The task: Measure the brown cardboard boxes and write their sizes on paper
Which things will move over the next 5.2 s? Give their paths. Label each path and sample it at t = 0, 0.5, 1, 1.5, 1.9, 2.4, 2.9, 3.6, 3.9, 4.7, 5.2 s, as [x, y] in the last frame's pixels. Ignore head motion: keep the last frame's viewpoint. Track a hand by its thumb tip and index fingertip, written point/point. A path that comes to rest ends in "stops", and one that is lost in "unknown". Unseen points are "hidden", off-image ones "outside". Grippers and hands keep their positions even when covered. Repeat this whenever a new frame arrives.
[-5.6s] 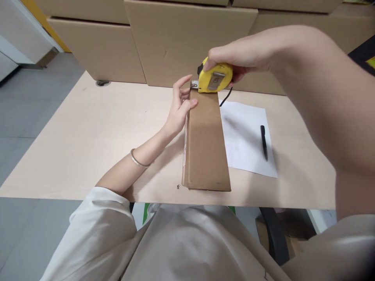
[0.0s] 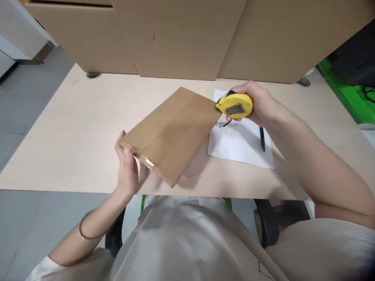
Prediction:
small brown cardboard box: [171, 136] [187, 133] [189, 138] stops
yellow tape measure: [235, 105] [259, 157] [168, 109] [157, 105] [177, 106] [181, 105] [254, 111] [249, 111] [249, 111] [253, 106] [212, 117]
left hand: [130, 142]/[126, 128] [155, 119]/[156, 107] [153, 119]/[156, 106] [158, 126]/[157, 110] [151, 100]/[155, 113] [155, 104]/[158, 108] [152, 106]/[159, 110] [152, 105]/[158, 110] [152, 105]/[157, 111] [129, 87]/[146, 99] [185, 171]/[195, 160]
right hand: [224, 85]/[227, 103] [245, 142]/[243, 158] [151, 101]/[166, 105] [143, 100]/[153, 104] [159, 100]/[169, 105] [165, 100]/[177, 105] [239, 100]/[241, 110] [230, 104]/[235, 116] [229, 105]/[234, 109] [235, 98]/[240, 104] [203, 122]/[203, 110]

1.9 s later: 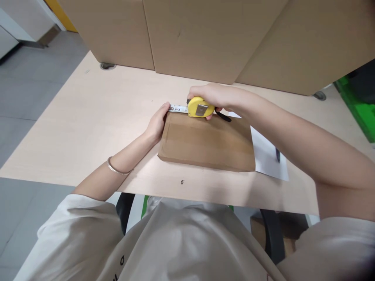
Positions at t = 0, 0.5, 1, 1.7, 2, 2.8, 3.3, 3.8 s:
yellow tape measure: [200, 108] [204, 107] [274, 121] [267, 120] [267, 119] [277, 115] [231, 122] [238, 127]
left hand: [171, 98]/[171, 112] [175, 103]/[176, 108] [171, 105]/[176, 109] [170, 104]/[175, 109] [170, 104]/[174, 110] [153, 83]/[163, 96] [201, 175]/[212, 165] [202, 170]/[220, 165]
right hand: [181, 100]/[191, 106] [187, 100]/[199, 107] [259, 107]/[260, 117] [249, 110]/[252, 123] [247, 111]/[252, 116] [259, 105]/[262, 112] [222, 126]/[223, 114] [276, 124]/[283, 128]

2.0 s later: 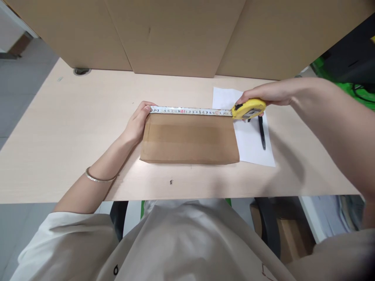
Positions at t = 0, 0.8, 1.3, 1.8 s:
yellow tape measure: [249, 109] [255, 104] [214, 116] [220, 120]
left hand: [149, 105]/[155, 110] [124, 85]/[142, 98] [188, 173]/[198, 162] [189, 168]/[206, 161]
right hand: [229, 103]/[234, 108] [237, 96]/[241, 103] [204, 121]/[204, 109] [257, 113]/[265, 116]

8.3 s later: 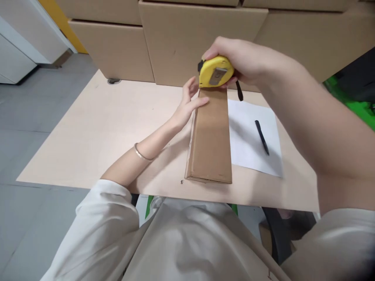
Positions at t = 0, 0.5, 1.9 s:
yellow tape measure: [215, 73] [233, 78] [245, 80]
left hand: [202, 96]/[195, 79] [207, 93]/[201, 73] [202, 94]/[199, 70]
right hand: [202, 57]/[208, 69] [217, 65]/[221, 79] [236, 63]/[234, 78]

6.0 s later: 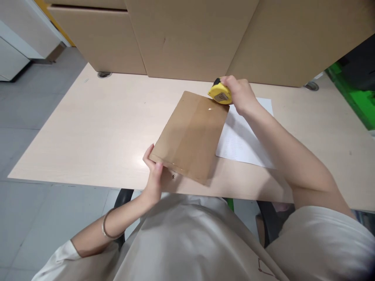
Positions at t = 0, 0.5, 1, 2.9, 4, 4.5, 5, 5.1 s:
small brown cardboard box: [190, 136] [200, 134] [200, 138] stops
yellow tape measure: hidden hidden [191, 106] [264, 115] hidden [200, 121] [203, 122] [203, 122]
left hand: [161, 160]/[151, 144] [170, 116]/[166, 111] [168, 120]/[169, 106] [167, 106]/[166, 115] [146, 93]/[163, 105] [138, 91]/[157, 103] [170, 118]/[169, 109] [170, 117]/[170, 110]

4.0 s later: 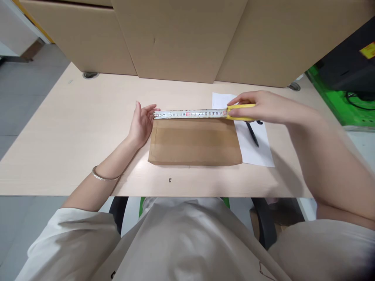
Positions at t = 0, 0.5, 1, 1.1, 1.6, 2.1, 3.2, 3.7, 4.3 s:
black pen: [251, 132] [251, 132] [251, 132] [250, 129] [276, 136] [274, 143] stops
left hand: [138, 96]/[156, 107] [129, 94]/[150, 106] [163, 120]/[161, 111] [163, 120]/[163, 112] [163, 117]/[162, 116] stops

